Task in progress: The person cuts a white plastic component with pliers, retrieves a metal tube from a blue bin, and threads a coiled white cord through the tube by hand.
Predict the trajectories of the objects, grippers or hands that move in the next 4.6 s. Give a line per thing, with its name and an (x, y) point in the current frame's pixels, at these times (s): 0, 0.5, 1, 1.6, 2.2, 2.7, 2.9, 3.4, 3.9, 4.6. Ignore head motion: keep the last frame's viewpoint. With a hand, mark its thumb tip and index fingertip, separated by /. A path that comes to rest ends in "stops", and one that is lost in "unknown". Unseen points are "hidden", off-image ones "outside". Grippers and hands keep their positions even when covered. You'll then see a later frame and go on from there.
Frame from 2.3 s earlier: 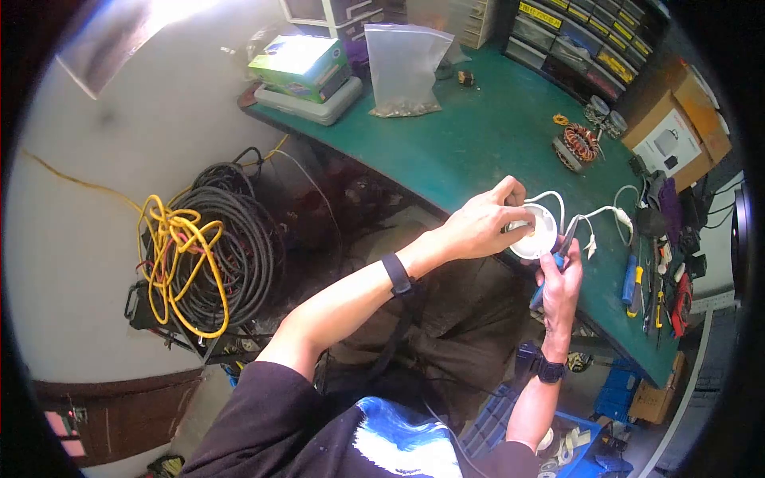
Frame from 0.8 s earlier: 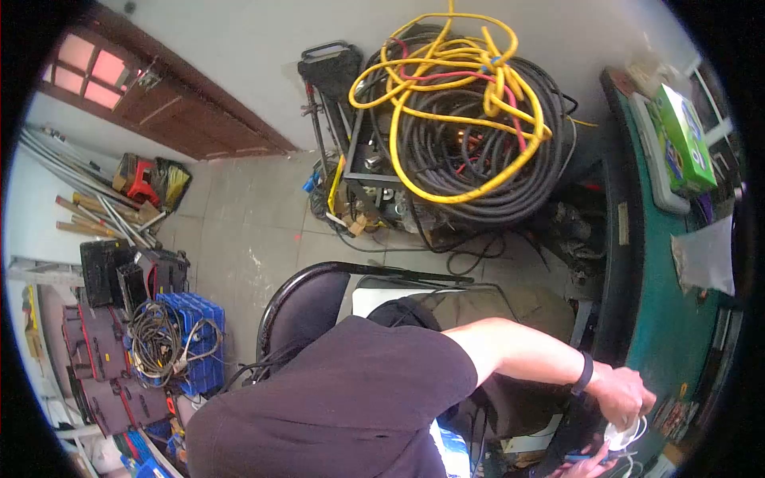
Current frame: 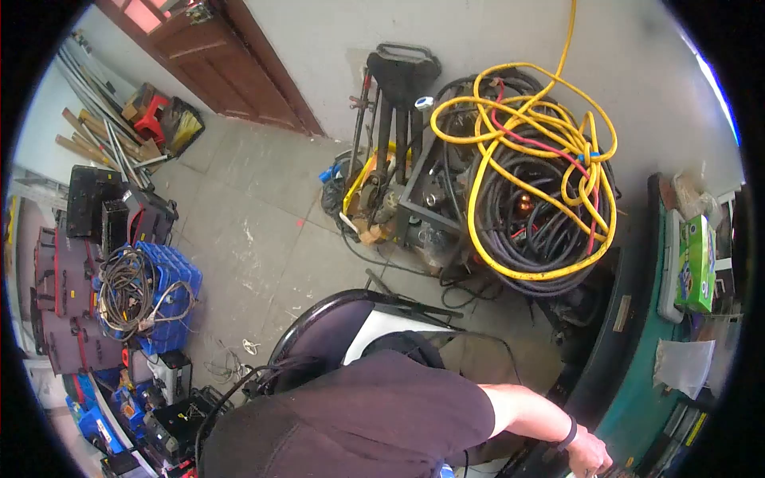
right hand: (611, 420)/(621, 417) (616, 414)/(628, 410) (606, 443)/(616, 440) outside outside outside outside outside outside outside

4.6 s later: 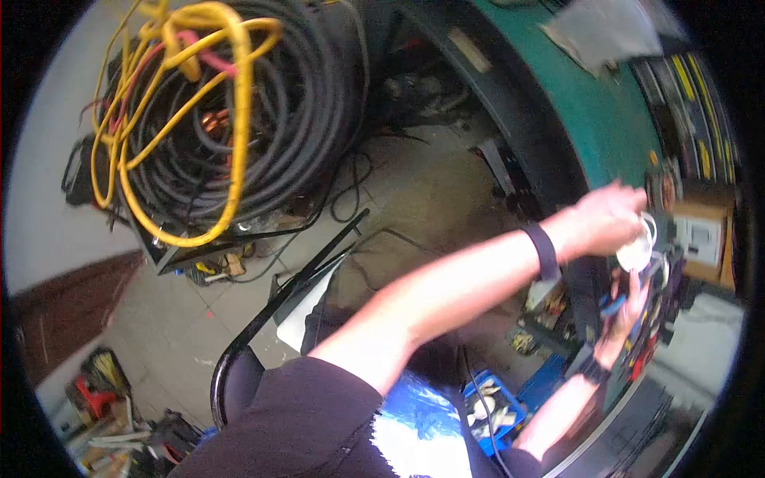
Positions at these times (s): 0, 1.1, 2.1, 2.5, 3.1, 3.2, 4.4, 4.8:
blue-handled needle-nose pliers: (623, 299) (578, 347) (575, 367) (610, 372) (614, 365) (613, 362) (623, 331) (617, 338)
round white plastic component: (635, 250) (625, 225) (632, 252) (629, 236) (635, 264) (637, 272) (634, 307) (631, 322)
left hand: (629, 238)/(629, 231) (629, 223)/(632, 212) (638, 250)/(639, 243) (634, 233)/(636, 227) (640, 258)/(643, 254) (640, 266)/(644, 264) (626, 307)/(636, 304) (626, 316)/(635, 312)
right hand: (634, 270)/(640, 257) (584, 339)/(571, 340) (575, 368)/(571, 358) (612, 375)/(609, 361) (612, 373)/(604, 363) (610, 372)/(599, 365) (622, 339)/(606, 341) (616, 350)/(599, 353)

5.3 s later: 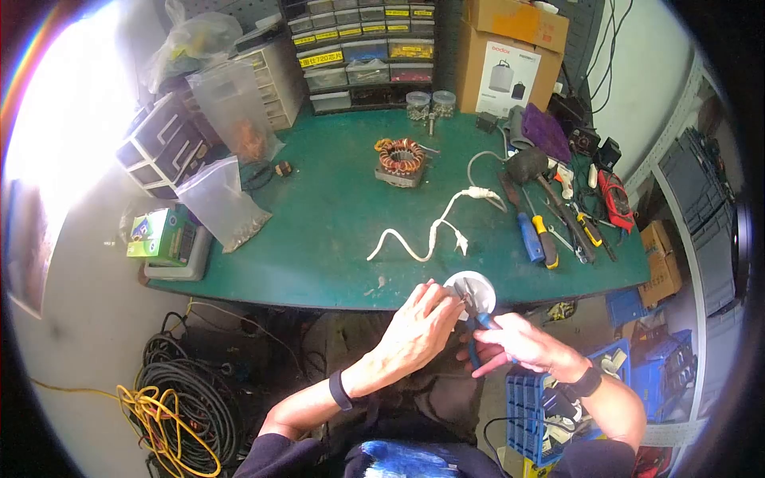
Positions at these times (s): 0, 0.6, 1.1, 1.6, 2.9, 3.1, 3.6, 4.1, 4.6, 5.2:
right hand: (477, 336)/(465, 340) (471, 330)/(462, 338) (477, 335)/(474, 344) (476, 338)/(473, 347) (473, 322)/(463, 334) (473, 321)/(463, 332) (475, 317)/(464, 335) (481, 318)/(469, 330) (475, 313)/(462, 329) (482, 328)/(463, 345)

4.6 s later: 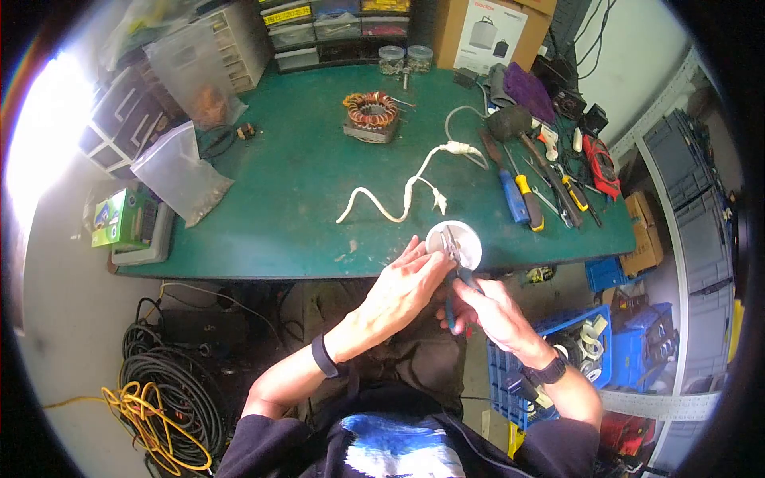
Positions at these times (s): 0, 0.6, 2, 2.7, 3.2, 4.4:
blue-handled needle-nose pliers: (460, 274) (462, 292) (462, 297) (463, 307) (476, 309) (472, 291)
round white plastic component: (454, 247) (456, 265) (456, 262) (460, 272) (468, 282) (465, 273)
left hand: (441, 278)/(446, 264) (441, 275)/(451, 261) (440, 277)/(443, 267) (445, 297)/(443, 285) (449, 299)/(455, 285) (446, 294)/(448, 281)
right hand: (458, 280)/(444, 297) (466, 296)/(445, 314) (468, 302)/(448, 319) (466, 318)/(451, 330) (477, 320)/(467, 340) (466, 310)/(468, 324)

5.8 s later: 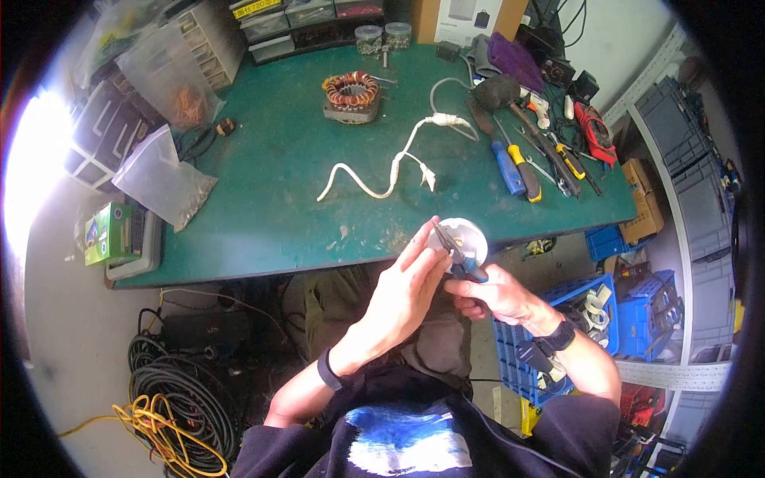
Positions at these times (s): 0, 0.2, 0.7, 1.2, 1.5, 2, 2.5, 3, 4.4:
blue-handled needle-nose pliers: (464, 265) (462, 264) (461, 245) (455, 249) (459, 250) (463, 240) (512, 182) (485, 185) (487, 187)
round white plastic component: (458, 245) (458, 244) (460, 223) (454, 228) (455, 229) (454, 218) (451, 199) (451, 199) (560, 371)
left hand: (444, 267)/(443, 257) (441, 265)/(442, 257) (440, 241)/(437, 237) (435, 245)/(436, 239) (436, 248)/(443, 235) (429, 236)/(432, 240) (417, 222)/(415, 209) (411, 232)/(410, 220) (422, 270)/(423, 273)
right hand: (449, 285)/(456, 295) (445, 283)/(459, 291) (452, 268)/(454, 279) (463, 282)/(447, 277) (466, 282)/(448, 277) (469, 271)/(459, 272) (512, 204)/(503, 199) (489, 201)/(500, 179) (545, 369)/(547, 370)

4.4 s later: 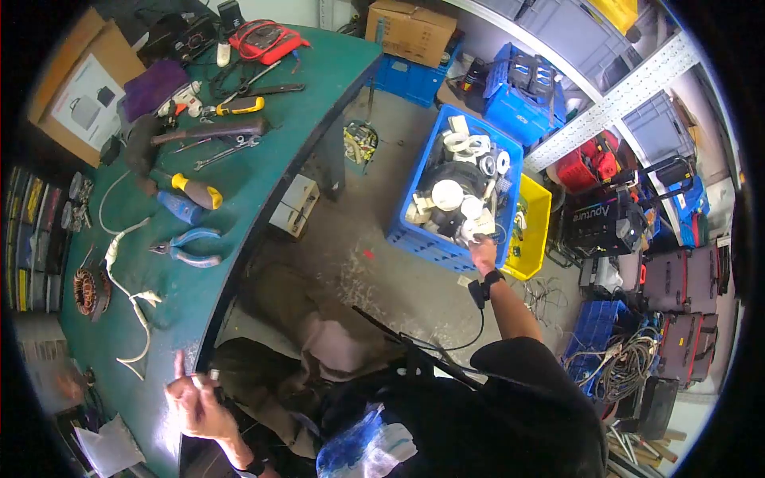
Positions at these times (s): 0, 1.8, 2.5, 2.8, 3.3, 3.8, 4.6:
white power cord with plug: (134, 301) (134, 301) (134, 301) (134, 301) (133, 271) (69, 189) (516, 218)
left hand: (201, 377)/(202, 379) (246, 364)/(241, 354) (148, 396)/(133, 388) (150, 398)/(132, 387) (152, 401)/(138, 392) (152, 403)/(141, 395) (150, 393)/(143, 383)
right hand: (468, 241)/(471, 238) (546, 310)/(553, 303) (179, 245)/(155, 241) (128, 248)/(112, 224) (118, 233)/(99, 186) (67, 108)/(69, 97) (545, 191)/(541, 188)

